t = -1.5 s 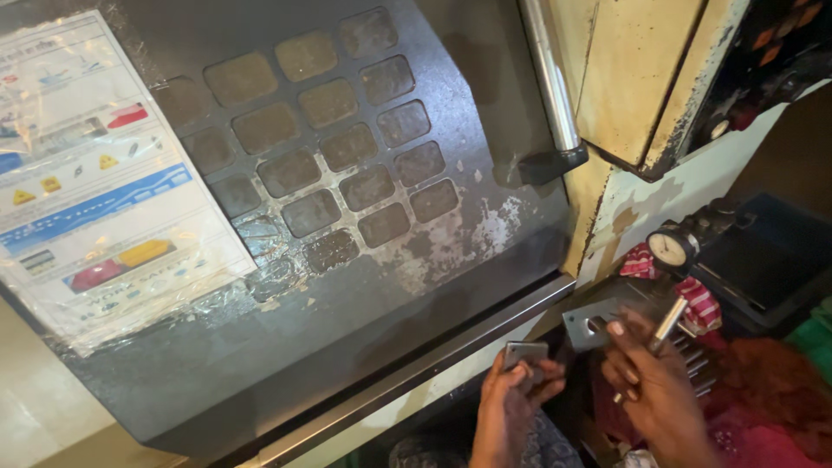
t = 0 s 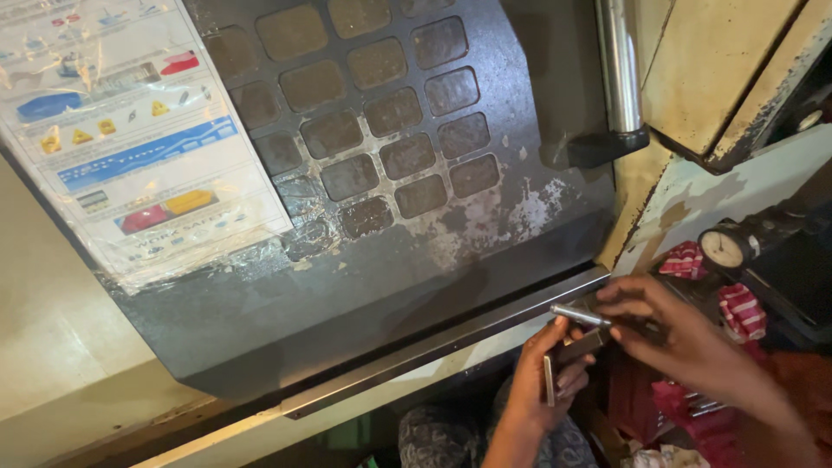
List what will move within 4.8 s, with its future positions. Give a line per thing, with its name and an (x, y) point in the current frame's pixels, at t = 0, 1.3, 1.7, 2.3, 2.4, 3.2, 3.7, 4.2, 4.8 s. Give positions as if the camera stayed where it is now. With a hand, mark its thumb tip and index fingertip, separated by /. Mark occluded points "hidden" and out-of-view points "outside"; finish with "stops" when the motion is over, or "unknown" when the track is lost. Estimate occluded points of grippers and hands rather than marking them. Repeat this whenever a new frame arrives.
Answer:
shiny machined metal pin: (582, 316) (668, 316) (582, 350) (563, 358) (572, 355) (710, 284) (764, 282) hidden hidden
small steel try square: (564, 356) (564, 354) (535, 350) (560, 344) (567, 344) (702, 291) (700, 305) stops
flat metal gauge plate with hole: (630, 321) (644, 303) (558, 324) (573, 343) (580, 345) (717, 287) hidden hidden hidden
left hand: (555, 321)/(575, 336) (556, 318)/(573, 334) (513, 301)/(551, 306) (534, 318)/(558, 322) (539, 320)/(561, 317) (540, 346)/(556, 349) (545, 345)/(559, 347) (543, 344)/(554, 345) (524, 306)/(535, 308)
right hand: (618, 343)/(599, 290) (626, 327)/(633, 300) (578, 353)/(569, 307) (569, 368)/(576, 329) (573, 362)/(581, 333) (708, 297)/(730, 295) (758, 298)/(779, 294) (761, 280)/(776, 285) (734, 390)/(769, 384)

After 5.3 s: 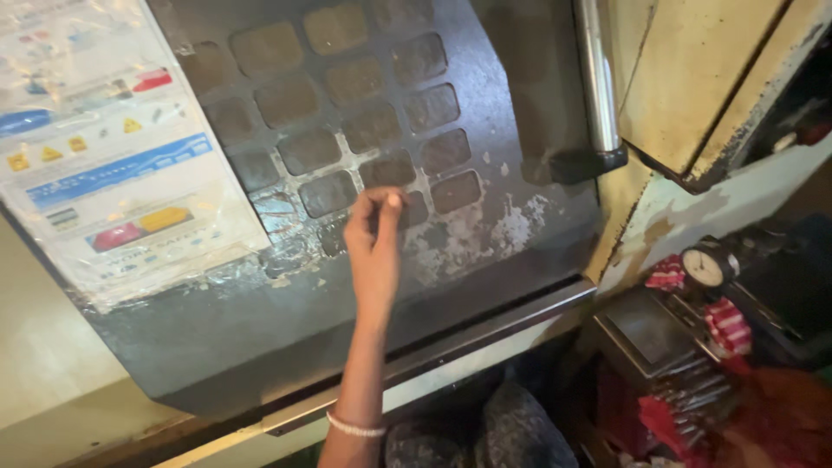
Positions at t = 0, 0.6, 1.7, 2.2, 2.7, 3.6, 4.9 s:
steel rod blank: hidden (586, 325) (632, 124) (617, 128) stops
left hand: (397, 200)/(402, 201) (358, 163)/(344, 132) (362, 166)/(347, 131) (355, 168)/(329, 115) (400, 160)/(312, 108) (382, 151)/(311, 107) (372, 148)/(322, 108)
right hand: (702, 385)/(710, 384) (603, 323)/(571, 320) (613, 116)/(622, 98) (607, 108)/(608, 91) (610, 109)/(608, 101) (610, 107)/(602, 110) (610, 100)/(601, 109)

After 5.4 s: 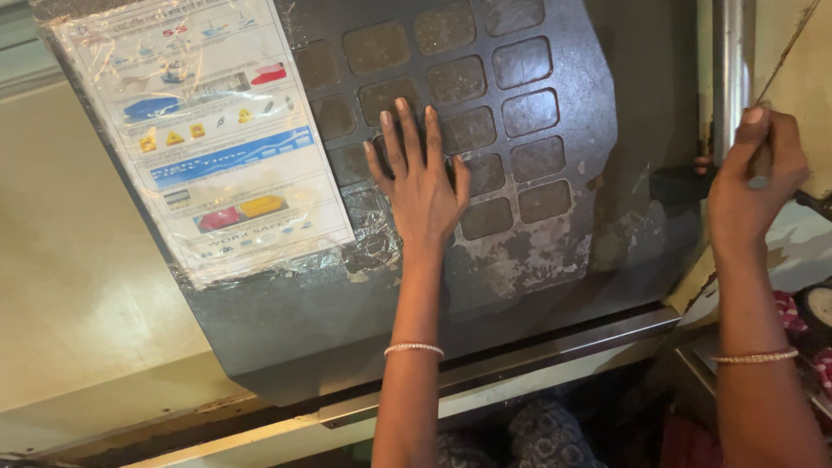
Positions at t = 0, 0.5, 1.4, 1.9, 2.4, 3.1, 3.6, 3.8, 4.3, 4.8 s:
left hand: (454, 159)/(426, 108) (462, 150)/(427, 109) (458, 150)/(428, 109) (458, 150)/(428, 109) (458, 150)/(428, 110) (458, 150)/(428, 111) (457, 150)/(427, 111) (457, 150)/(427, 111) (451, 151)/(427, 112) (439, 151)/(428, 111)

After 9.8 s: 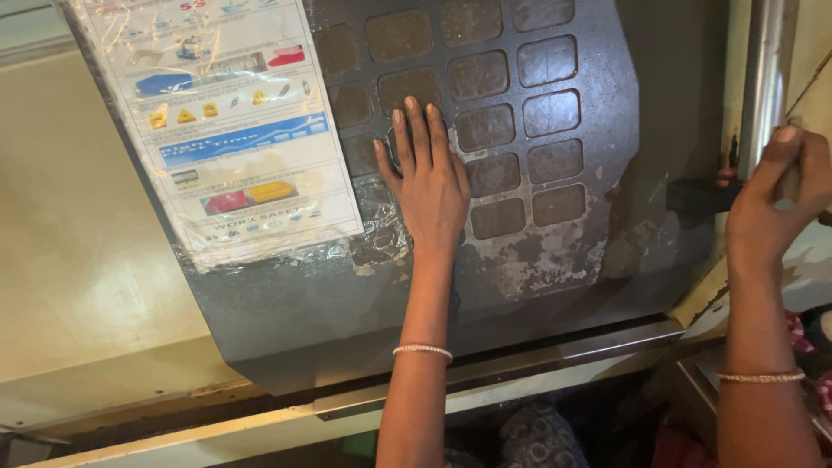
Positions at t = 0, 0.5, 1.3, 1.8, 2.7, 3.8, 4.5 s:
left hand: (447, 150)/(428, 106) (451, 147)/(428, 108) (452, 147)/(428, 108) (479, 149)/(427, 109) (499, 214)/(444, 162) (456, 214)/(409, 180) (462, 211)/(411, 179)

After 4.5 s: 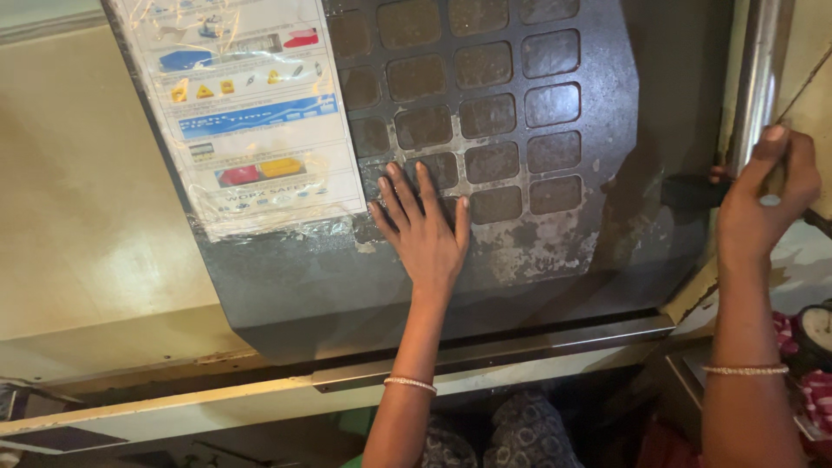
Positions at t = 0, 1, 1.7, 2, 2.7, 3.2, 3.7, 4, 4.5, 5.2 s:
gray sliding machine door with window grid: (487, 116) (487, 116) (487, 116) (487, 116) (487, 116) (487, 116) (487, 116) (489, 117) (478, 114) (392, 132)
steel rod blank: (775, 172) (779, 176) (778, 179) (780, 180) (778, 178) (776, 180) (780, 177) (783, 169) (735, 206) (627, 233)
right hand: (771, 141)/(751, 154) (774, 148)/(760, 145) (768, 152)/(757, 145) (771, 148)/(760, 146) (767, 149)/(758, 148) (769, 149)/(757, 143) (770, 150)/(758, 150) (771, 140)/(757, 144) (744, 171)/(708, 163) (626, 193)/(609, 209)

